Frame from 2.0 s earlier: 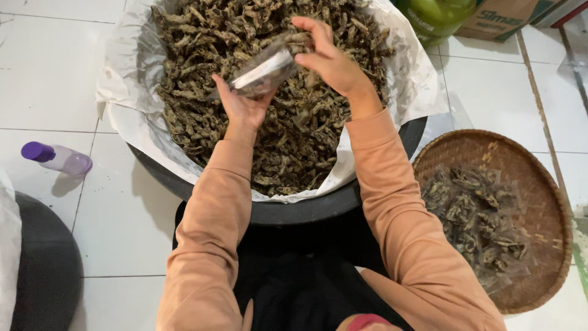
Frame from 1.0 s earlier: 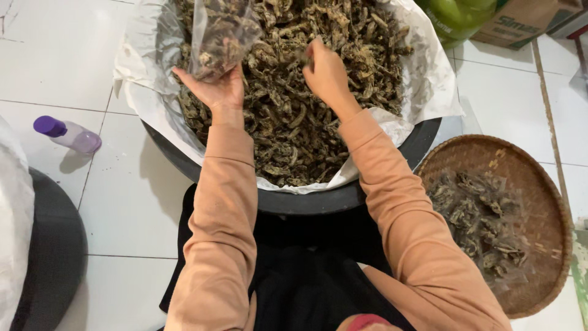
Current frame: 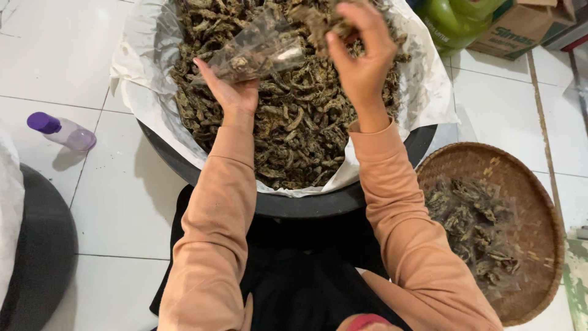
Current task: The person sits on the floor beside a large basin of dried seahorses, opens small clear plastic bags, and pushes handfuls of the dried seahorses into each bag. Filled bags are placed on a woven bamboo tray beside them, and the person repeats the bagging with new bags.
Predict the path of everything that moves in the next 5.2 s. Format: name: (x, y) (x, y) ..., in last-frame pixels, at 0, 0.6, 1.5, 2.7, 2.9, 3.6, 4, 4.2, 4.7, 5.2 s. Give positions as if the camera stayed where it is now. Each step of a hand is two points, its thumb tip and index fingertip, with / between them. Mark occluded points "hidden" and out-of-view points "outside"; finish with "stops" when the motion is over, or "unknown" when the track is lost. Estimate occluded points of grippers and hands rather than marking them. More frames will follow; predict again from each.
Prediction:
small clear plastic bag: (255, 51) (266, 55) (256, 60) (260, 57) (253, 56) (248, 55) (259, 56) (268, 55) (370, 62) (490, 260)
handful of dried seahorses: (327, 24) (334, 14) (308, 59) (285, 55) hidden hidden hidden hidden hidden hidden
left hand: (195, 63)/(222, 48) (204, 71)/(242, 51) (186, 56)/(204, 43) (227, 48)/(237, 41) (212, 55)/(224, 51) (212, 53)/(227, 44) (227, 48)/(242, 42) (244, 46)/(257, 45) (373, 96)/(376, 85) (425, 154)/(421, 153)
right hand: (333, 31)/(338, 13) (325, 37)/(333, 21) (325, 66)/(309, 51) (283, 61)/(295, 53) (303, 47)/(313, 41) (288, 78)/(284, 66) (306, 55)/(306, 48) (289, 74)/(284, 62) (380, 120)/(405, 85) (481, 246)/(517, 256)

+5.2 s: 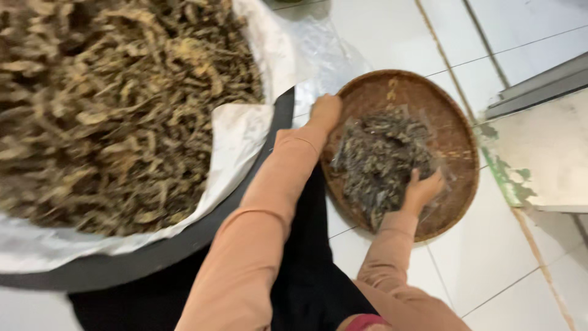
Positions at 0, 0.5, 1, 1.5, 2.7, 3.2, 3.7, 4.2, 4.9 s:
small clear plastic bag: hidden hidden hidden hidden hidden (19, 104) (46, 82) (81, 83) (202, 38)
small clear plastic bag: hidden hidden hidden hidden hidden (1, 114) (18, 128) (29, 131) (29, 131)
left hand: (334, 101)/(331, 100) (286, 89)/(268, 77) (283, 88)/(268, 78) (286, 96)/(276, 88) unknown
right hand: (414, 164)/(444, 159) (414, 196)/(438, 191) (412, 203)/(435, 196) (410, 200)/(433, 193) (368, 111)/(370, 101) (164, 45)/(155, 32) (153, 73)/(142, 64) (148, 90)/(120, 73) (176, 31)/outside

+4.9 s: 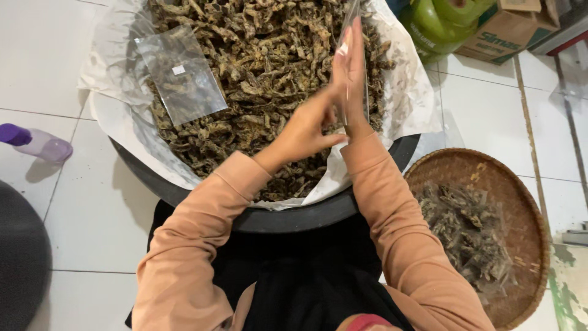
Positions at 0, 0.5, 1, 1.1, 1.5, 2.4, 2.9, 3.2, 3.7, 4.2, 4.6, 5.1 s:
small clear plastic bag: (354, 64) (214, 59) (236, 52) (239, 51) (249, 57) (269, 72) (259, 64) (254, 59) (257, 64) (258, 60) (242, 57) (211, 60)
handful of dried seahorses: hidden hidden hidden hidden (349, 24) (341, 30) (309, 43) (323, 41) (283, 57) hidden hidden hidden
left hand: (335, 125)/(328, 71) (168, 33)/(152, 27) (181, 49)/(190, 52) (184, 50)/(194, 54) (195, 57)/(209, 66) (220, 68)/(253, 72) (201, 72)/(238, 62) (200, 73)/(238, 63) (204, 75)/(233, 61) (196, 68)/(226, 56) (193, 54)/(216, 44) (153, 61)/(167, 38)
right hand: (334, 52)/(354, 15) (268, 110)/(257, 75) (279, 104)/(258, 71) (288, 97)/(271, 80) (346, 21)/(357, 10) (349, 21)/(362, 7) (299, 40)/(310, 27) (313, 42)/(324, 29) (285, 70)/(291, 32) (293, 46)/(297, 43) (280, 68)/(267, 73) (242, 130)/(245, 89)

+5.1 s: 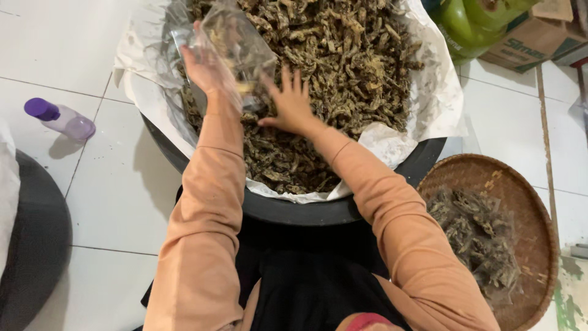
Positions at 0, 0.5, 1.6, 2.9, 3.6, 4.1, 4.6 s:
small clear plastic bag: (235, 48) (262, 52) (283, 52) (267, 37) (273, 28) (258, 64) (285, 43)
left hand: (179, 46)/(193, 22) (206, 47)/(223, 42) (245, 63)/(253, 52) (241, 39)/(259, 32) (267, 45)/(277, 26) (238, 54)/(233, 34) (245, 47)/(252, 32)
right hand: (260, 121)/(266, 80) (312, 69)/(313, 46) (309, 47)/(318, 33) (302, 61)/(298, 39) (286, 70)/(306, 25) (297, 85)/(286, 55) (341, 34)/(335, 26)

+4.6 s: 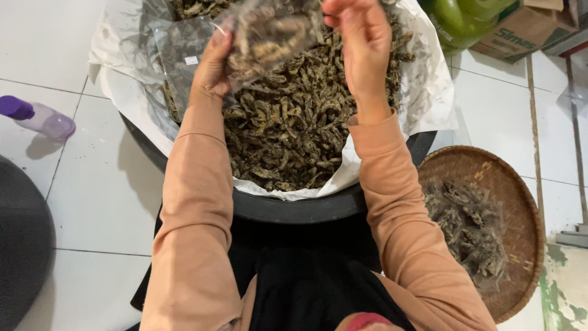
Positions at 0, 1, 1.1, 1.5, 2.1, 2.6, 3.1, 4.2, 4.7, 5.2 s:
small clear plastic bag: (272, 35) (272, 46) (271, 44) (270, 49) (234, 38) (270, 38) (296, 74) (427, 196) stops
small clear plastic bag: (187, 64) (187, 64) (187, 64) (187, 64) (187, 64) (187, 64) (187, 64) hidden (179, 62) (230, 42)
left hand: (231, 39)/(238, 23) (225, 33)/(231, 24) (220, 33)/(229, 26) (216, 24)/(241, 23) (201, 29)/(221, 13) (233, 41)/(232, 16) (268, 66)/(275, 49) (198, 130)/(191, 89) (205, 92)/(205, 94) (214, 26)/(217, 34)
right hand: (329, 25)/(322, 16) (319, 40)/(317, 37) (312, 45)/(308, 40) (313, 30)/(312, 24) (314, 80)/(323, 73) (368, 20)/(374, 14) (321, 90)/(319, 64) (414, 195)/(424, 195) (412, 211)/(418, 212) (309, 51)/(314, 27)

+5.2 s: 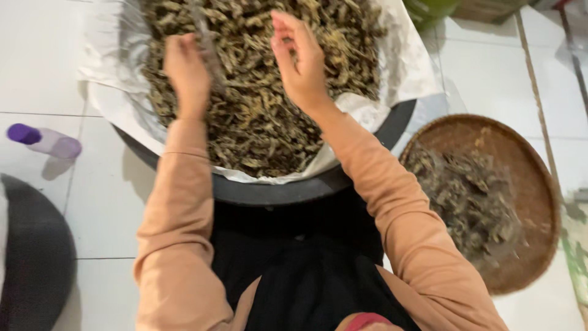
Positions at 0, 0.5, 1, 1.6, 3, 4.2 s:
small clear plastic bag: (204, 44) (303, 38) (287, 45) (190, 24) (109, 75) (200, 33)
left hand: (192, 34)/(198, 41) (301, 84)/(303, 53) (282, 67)/(282, 47) (198, 40)/(189, 38) (45, 135)/(38, 96) (134, 66)/(168, 56)
right hand: (280, 40)/(280, 17) (329, 28)/outside (324, 35)/outside (236, 89)/(227, 70) (172, 97)/(150, 57) (301, 89)/(288, 78)

